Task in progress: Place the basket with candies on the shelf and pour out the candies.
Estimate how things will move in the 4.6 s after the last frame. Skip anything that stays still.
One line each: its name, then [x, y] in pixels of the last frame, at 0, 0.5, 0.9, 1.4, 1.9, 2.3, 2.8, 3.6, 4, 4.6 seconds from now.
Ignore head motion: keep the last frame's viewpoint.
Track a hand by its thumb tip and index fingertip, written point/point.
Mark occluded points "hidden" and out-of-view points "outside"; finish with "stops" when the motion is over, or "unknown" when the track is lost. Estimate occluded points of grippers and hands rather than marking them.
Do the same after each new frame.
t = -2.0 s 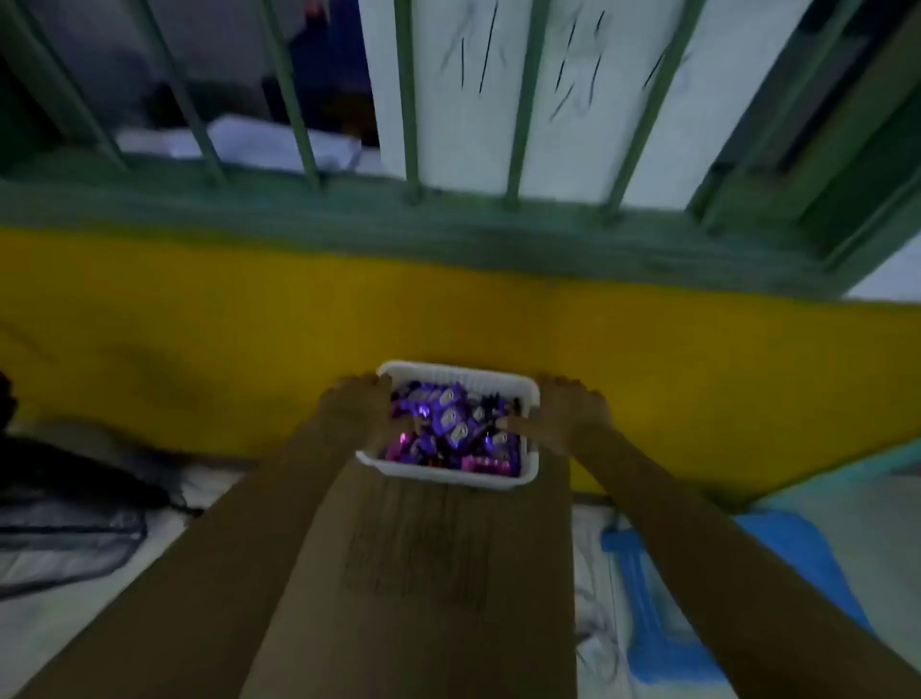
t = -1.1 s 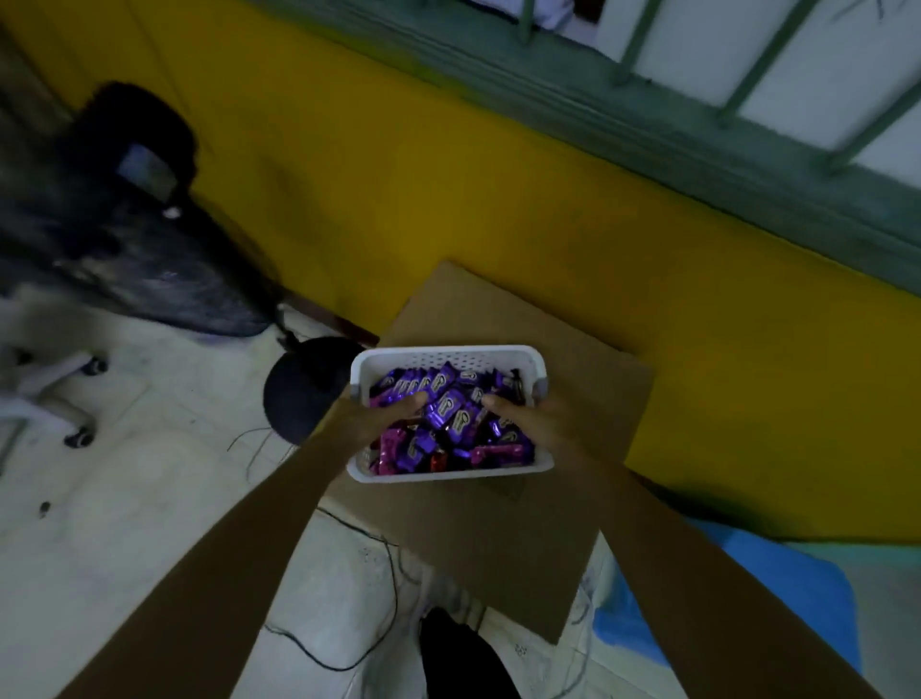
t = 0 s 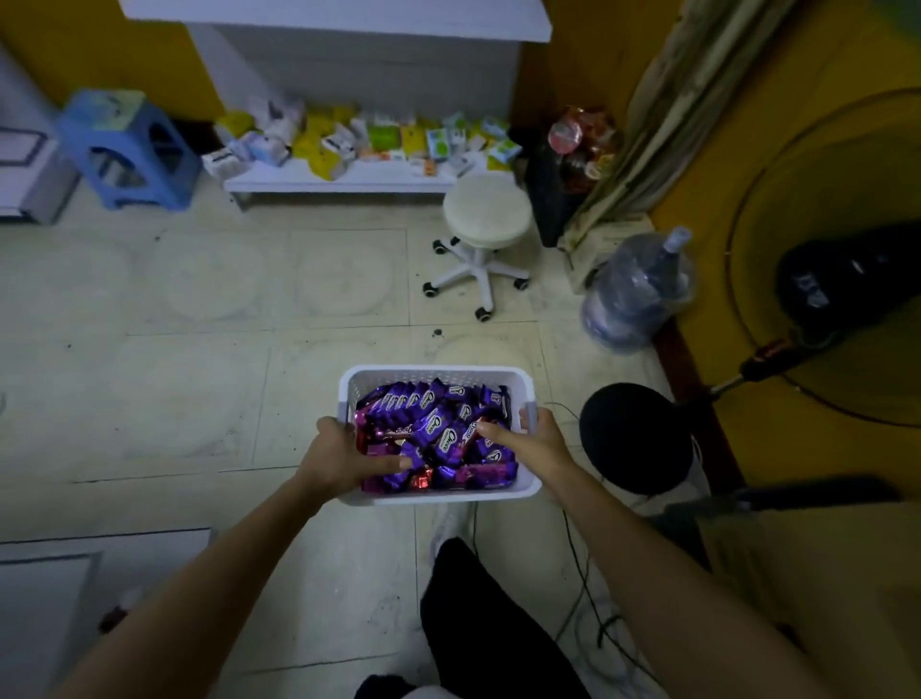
white perforated plastic basket: [437, 434] [423, 285] [380, 220] [330, 124] [348, 40] outside outside outside outside outside
pile of assorted wrapped candies: [436, 437] [419, 287] [382, 222] [330, 125] [347, 39] outside outside outside outside outside
left hand: [408, 464]/[362, 436] [399, 303]/[350, 289] [355, 218]/[320, 222] [304, 116]/[282, 127] [328, 17]/[306, 37] outside outside outside outside outside
right hand: [475, 428]/[507, 412] [455, 287]/[487, 269] [410, 222]/[444, 213] [356, 125]/[394, 127] [372, 42]/[407, 52] outside outside outside outside outside

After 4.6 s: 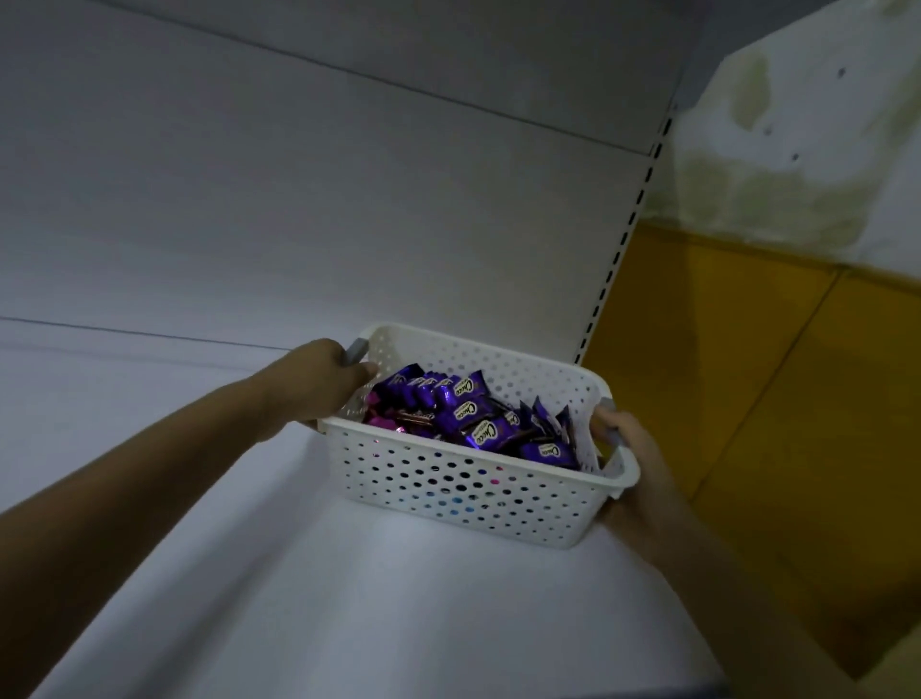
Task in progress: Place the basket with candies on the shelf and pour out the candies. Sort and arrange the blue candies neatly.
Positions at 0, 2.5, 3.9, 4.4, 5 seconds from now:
white perforated plastic basket: [472, 440] [290, 375] [537, 389] [511, 424] [571, 435]
pile of assorted wrapped candies: [468, 418] [179, 487] [278, 430] [269, 443] [269, 443]
left hand: [373, 358]/[362, 383] [208, 544]/[298, 408] [366, 531]/[411, 444] [365, 535]/[409, 454] [350, 505]/[394, 410]
right hand: [591, 411]/[559, 397] [194, 455]/[211, 322] [601, 400]/[594, 420] [457, 410]/[497, 436] [384, 404]/[402, 406]

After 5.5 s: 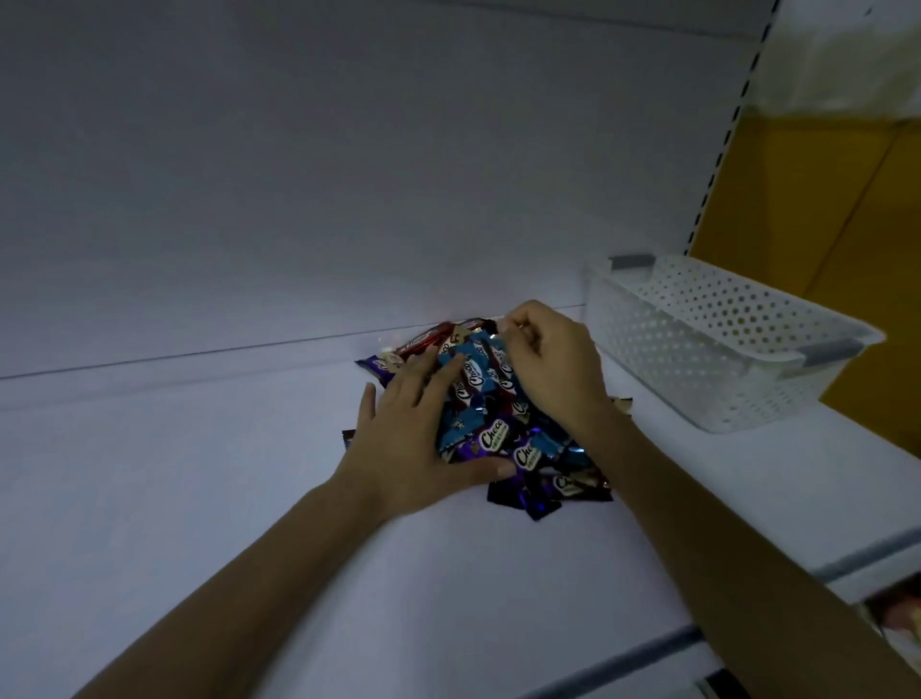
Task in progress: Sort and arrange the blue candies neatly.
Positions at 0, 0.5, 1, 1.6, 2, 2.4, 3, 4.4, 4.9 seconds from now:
handful of mostly blue candies: hidden hidden hidden [468, 314] [364, 302] [125, 306] outside outside outside
gold wrapped candy bar: hidden hidden hidden hidden hidden [159, 294] hidden hidden outside
purple wrapped candy bar: hidden hidden hidden hidden [353, 274] [99, 285] outside outside outside
left hand: [506, 466]/[460, 348] [506, 471]/[473, 359] [508, 492]/[520, 357] [480, 322]/[491, 310] [373, 283]/[378, 271] [124, 294]/[141, 273] outside outside outside
right hand: [505, 316]/[502, 330] [528, 313]/[524, 331] [543, 310]/[538, 329] [528, 325]/[525, 342] [468, 301]/[471, 292] [150, 374]/[163, 364] outside outside outside

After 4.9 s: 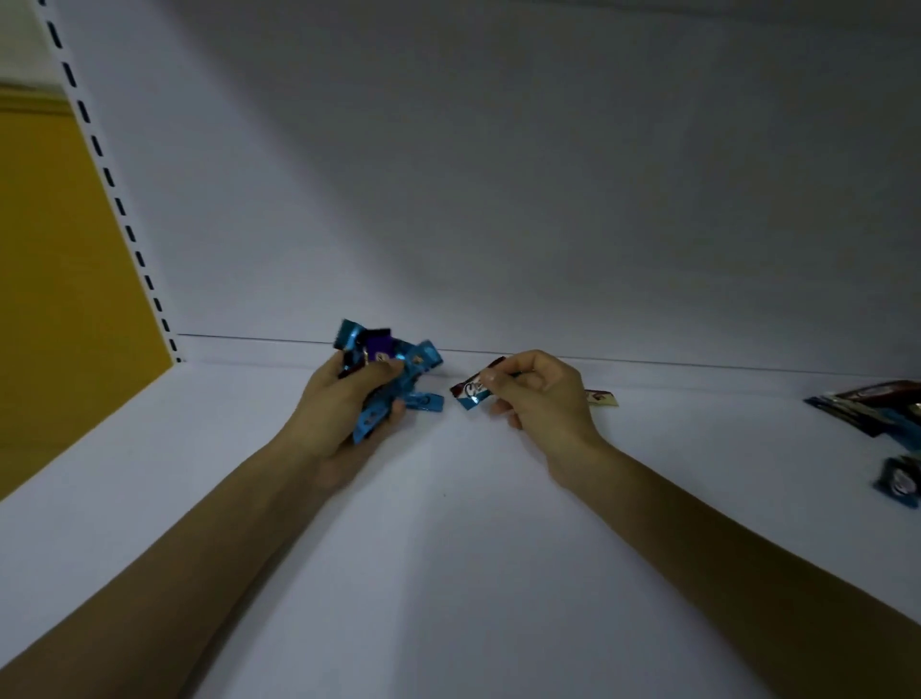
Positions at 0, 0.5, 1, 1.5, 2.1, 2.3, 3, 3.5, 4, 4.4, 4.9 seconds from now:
handful of mostly blue candies: [384, 372] [391, 378] [417, 393] [385, 383] [401, 395] [388, 383] [407, 399] [399, 393] [416, 400] [400, 386] [440, 422]
purple wrapped candy bar: [378, 349] [389, 356] [416, 376] [368, 363] [398, 374] [369, 363] [405, 368] [381, 359] [410, 380] [394, 370] [429, 404]
blue wrapped candy bar: hidden hidden [464, 399] [450, 375] [476, 369] [469, 358] hidden hidden hidden hidden hidden
blue wrapped candy bar: hidden hidden hidden hidden hidden [412, 359] [488, 346] [450, 396] hidden hidden hidden
blue wrapped candy bar: hidden hidden hidden hidden hidden hidden hidden [401, 419] [468, 386] [446, 390] [445, 390]
left hand: [398, 366]/[392, 358] [415, 374]/[418, 365] [434, 394]/[439, 361] [394, 374]/[397, 354] [421, 384]/[424, 358] [396, 373]/[387, 369] [423, 384]/[424, 376] [404, 366]/[412, 362] [431, 381]/[431, 366] [409, 371]/[413, 365] [450, 399]/[456, 380]
right hand: [485, 375]/[490, 372] [447, 372]/[430, 371] [465, 374]/[459, 376] [458, 379]/[449, 375] [499, 355]/[489, 366] [490, 367]/[473, 356] [504, 349]/[502, 357] [468, 400]/[444, 391] [473, 375]/[476, 372] [470, 406]/[442, 382] [483, 370]/[480, 369]

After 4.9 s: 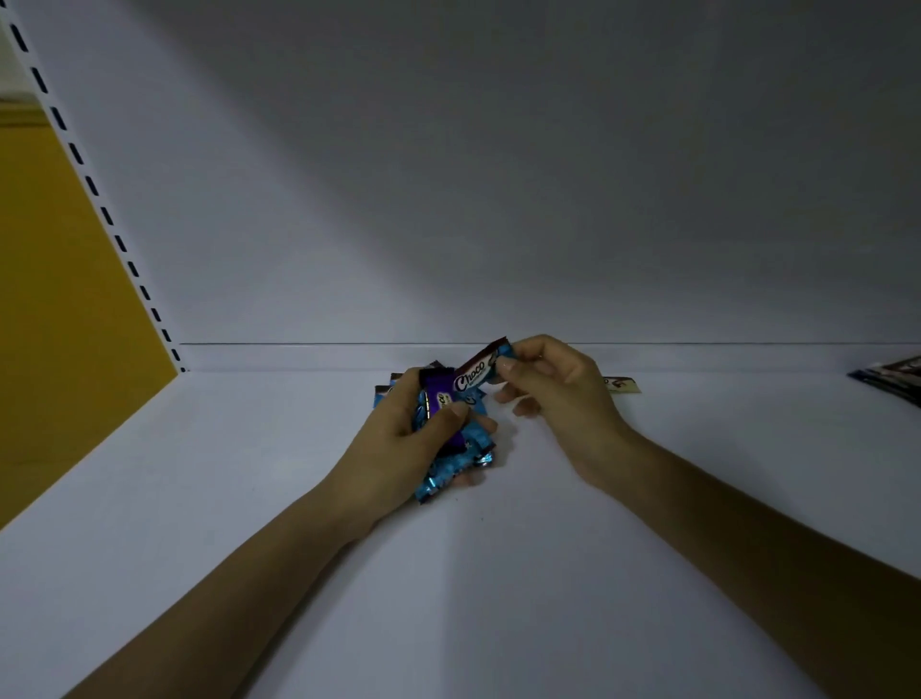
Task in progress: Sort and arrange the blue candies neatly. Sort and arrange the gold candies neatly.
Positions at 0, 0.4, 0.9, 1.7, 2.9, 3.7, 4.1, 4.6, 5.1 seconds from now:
handful of mostly blue candies: [449, 429] [383, 392] [445, 415] [444, 409] [426, 389] [426, 389] [426, 389] [426, 389] hidden
purple wrapped candy bar: [442, 404] [377, 373] [433, 403] [443, 418] [345, 358] [496, 403] [783, 443] [761, 448] [761, 448]
blue wrapped candy bar: [482, 366] [437, 389] hidden hidden hidden hidden hidden hidden hidden
blue wrapped candy bar: hidden hidden hidden [474, 397] [498, 344] hidden hidden hidden hidden
left hand: [463, 398]/[469, 376] [396, 359]/[396, 348] [457, 409]/[464, 363] [461, 421]/[456, 339] [358, 342]/[363, 343] [485, 424]/[478, 417] [596, 524]/[606, 446] [814, 544]/[817, 457] outside
right hand: [498, 365]/[494, 364] [470, 411]/[458, 397] [458, 413]/[457, 377] [465, 388]/[455, 404] [514, 337]/[499, 336] [498, 371]/[498, 385] [774, 410]/[779, 425] [847, 403]/[843, 405] outside

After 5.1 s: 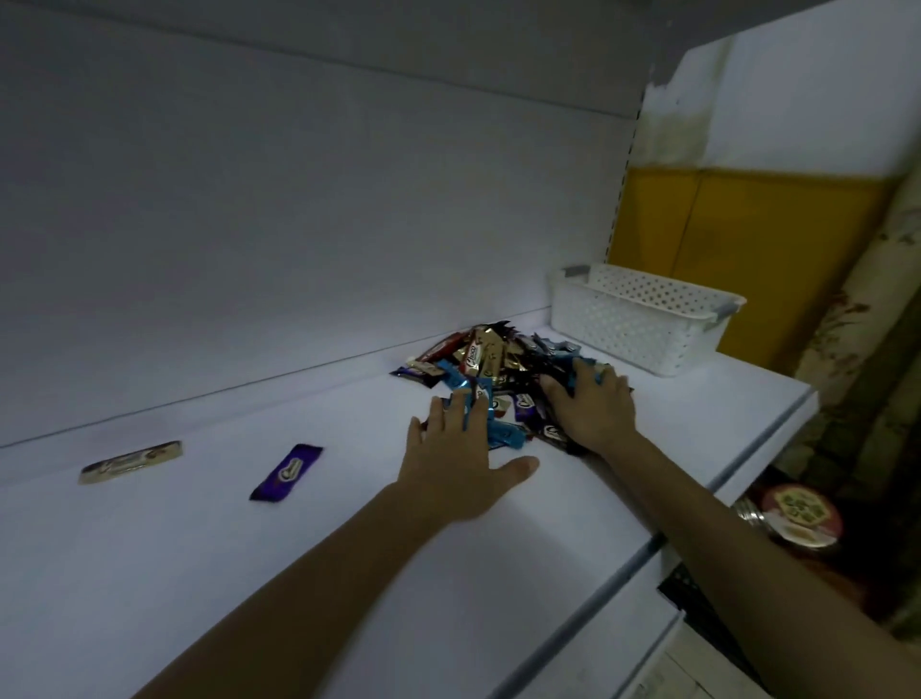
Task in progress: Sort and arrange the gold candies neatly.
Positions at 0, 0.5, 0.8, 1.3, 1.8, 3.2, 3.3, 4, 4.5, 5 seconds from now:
handful of mostly gold candies: hidden hidden hidden hidden [528, 329] [499, 312] [493, 298] [155, 544] outside [67, 607]
purple wrapped candy bar: hidden hidden hidden hidden hidden hidden [514, 314] [234, 447] [218, 452] [205, 457]
left hand: [531, 456]/[483, 386] [547, 443]/[488, 365] [532, 441]/[515, 389] [595, 394]/[540, 345] [530, 344]/[518, 301] [510, 323]/[505, 301] [507, 313]/[504, 289] [216, 496]/[152, 445] outside [147, 557]/[83, 543]
right hand: [546, 376]/[577, 360] [558, 351]/[537, 357] [563, 354]/[542, 359] [623, 349]/[607, 357] [597, 354]/[594, 367] [574, 373]/[566, 362] [576, 374]/[566, 367] [237, 439]/[242, 449] outside [203, 437]/[175, 428]

